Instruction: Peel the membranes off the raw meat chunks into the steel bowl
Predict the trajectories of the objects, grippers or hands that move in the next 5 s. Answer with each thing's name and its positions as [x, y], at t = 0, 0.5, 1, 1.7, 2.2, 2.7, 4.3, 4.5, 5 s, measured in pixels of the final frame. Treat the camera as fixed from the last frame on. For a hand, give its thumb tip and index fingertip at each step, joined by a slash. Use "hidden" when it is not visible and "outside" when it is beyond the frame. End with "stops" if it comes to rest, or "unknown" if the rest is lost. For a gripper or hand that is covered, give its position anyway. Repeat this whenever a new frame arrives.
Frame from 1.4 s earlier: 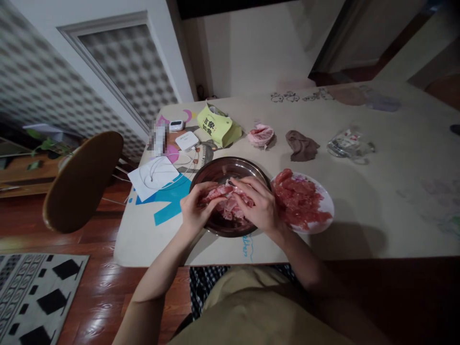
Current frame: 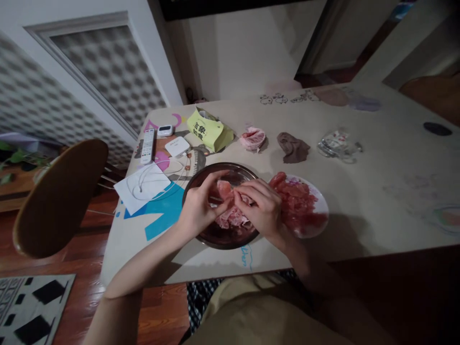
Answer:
pink fleshy chunk with membrane: [226, 191] [221, 190] [225, 187] [228, 187] [230, 187] [230, 189] [234, 199] [233, 204] [233, 206]
left hand: [230, 200]/[230, 174] [221, 197]/[225, 179] [221, 194]/[231, 178] [222, 198]/[230, 185] [219, 204]/[231, 191] [219, 205]/[230, 195] [223, 224]/[235, 218] [219, 231]/[238, 228] [222, 237]/[238, 234]
right hand: [240, 192]/[234, 192] [233, 193]/[227, 195] [245, 192]/[229, 185] [240, 199]/[228, 193] [237, 198]/[228, 194] [236, 202]/[227, 195] [240, 217]/[233, 210] [237, 221]/[234, 216] [239, 221]/[230, 214]

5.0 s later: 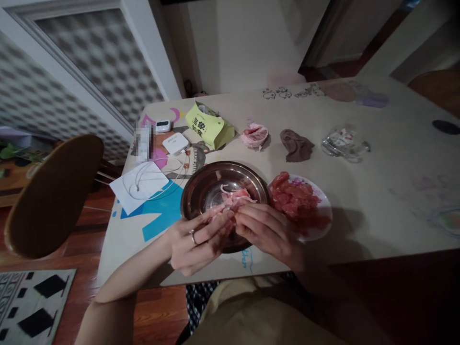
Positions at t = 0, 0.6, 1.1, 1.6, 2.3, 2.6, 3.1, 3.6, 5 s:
pink fleshy chunk with membrane: [233, 210] [230, 200] [223, 201] [222, 202] [221, 211] [222, 211] [224, 211] [230, 211] [218, 211]
left hand: [221, 242]/[239, 239] [222, 208]/[229, 200] [233, 208]/[235, 197] [231, 205]/[232, 199] [227, 213]/[230, 201] [225, 216]/[227, 202] [230, 217]/[229, 197] [224, 216]/[234, 205] [222, 194]/[225, 188]
right hand: [239, 226]/[230, 219] [245, 210]/[239, 200] [240, 210]/[232, 202] [239, 206]/[231, 200] [246, 225]/[231, 217] [248, 222]/[237, 214] [246, 233]/[229, 224] [244, 229]/[230, 220] [238, 240]/[225, 237]

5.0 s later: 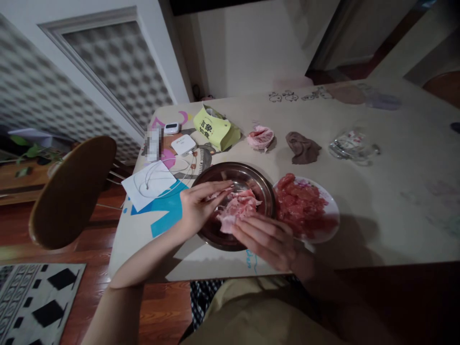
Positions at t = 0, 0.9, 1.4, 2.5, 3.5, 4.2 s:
pink fleshy chunk with membrane: [224, 209] [230, 195] [232, 195] [235, 196] [232, 202] [238, 199]
left hand: [229, 193]/[232, 186] [231, 202]/[228, 171] [232, 199]/[235, 192] [222, 205]/[239, 201] [225, 216]/[238, 209] [230, 210]/[237, 202]
right hand: [244, 237]/[231, 234] [238, 197]/[237, 185] [243, 195]/[240, 187] [248, 202]/[240, 192] [249, 206]/[240, 195] [249, 201]/[243, 192]

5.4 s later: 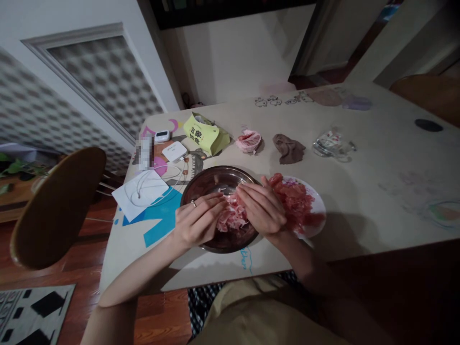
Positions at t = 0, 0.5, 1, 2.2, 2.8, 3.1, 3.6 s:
pink fleshy chunk with membrane: [232, 196] [235, 198] [244, 197] [223, 196] [222, 198] [222, 198] [230, 199]
left hand: [218, 211]/[231, 205] [221, 211]/[228, 204] [233, 214]/[234, 212] [226, 198]/[223, 186] [224, 201]/[226, 189] [225, 206]/[229, 202] [217, 218]/[231, 209]
right hand: [241, 198]/[237, 192] [240, 203]/[233, 198] [242, 192]/[240, 189] [234, 197]/[228, 195] [235, 206]/[228, 199] [236, 205]/[229, 199] [235, 212]/[228, 206]

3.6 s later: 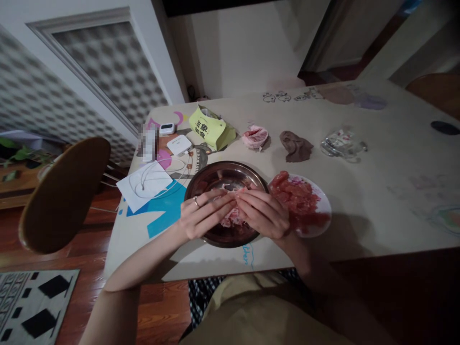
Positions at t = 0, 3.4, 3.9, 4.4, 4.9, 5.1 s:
pink fleshy chunk with membrane: [236, 195] [236, 222] [235, 227] [235, 227] [224, 208] [219, 206]
left hand: [222, 214]/[237, 205] [218, 241]/[236, 248] [215, 242]/[227, 251] [216, 244]/[228, 250] [203, 229]/[215, 221] [207, 219]/[209, 218]
right hand: [240, 208]/[234, 202] [240, 228]/[235, 225] [239, 231]/[238, 236] [238, 223]/[238, 231] [244, 204]/[241, 207] [243, 200]/[239, 201]

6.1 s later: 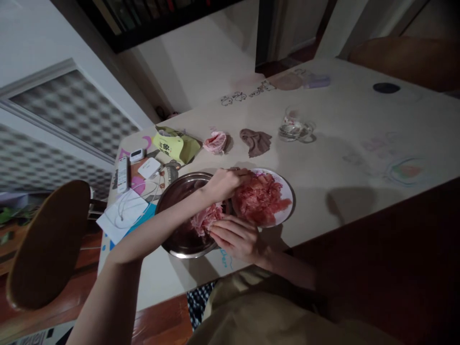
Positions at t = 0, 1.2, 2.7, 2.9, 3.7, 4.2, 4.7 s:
pink fleshy chunk with membrane: hidden [194, 207] [189, 203] [189, 203] [186, 201] [184, 203] [188, 201]
left hand: [242, 185]/[246, 185] [188, 215]/[193, 203] [193, 207]/[189, 204] [191, 210]/[188, 205] [185, 210]/[186, 205] [183, 210]/[187, 199] [187, 215]/[190, 207]
right hand: [214, 235]/[207, 233] [198, 206]/[196, 208] [196, 202]/[186, 195] [194, 203]/[185, 194] [198, 203]/[182, 200] [198, 205]/[185, 204] [200, 208]/[183, 204]

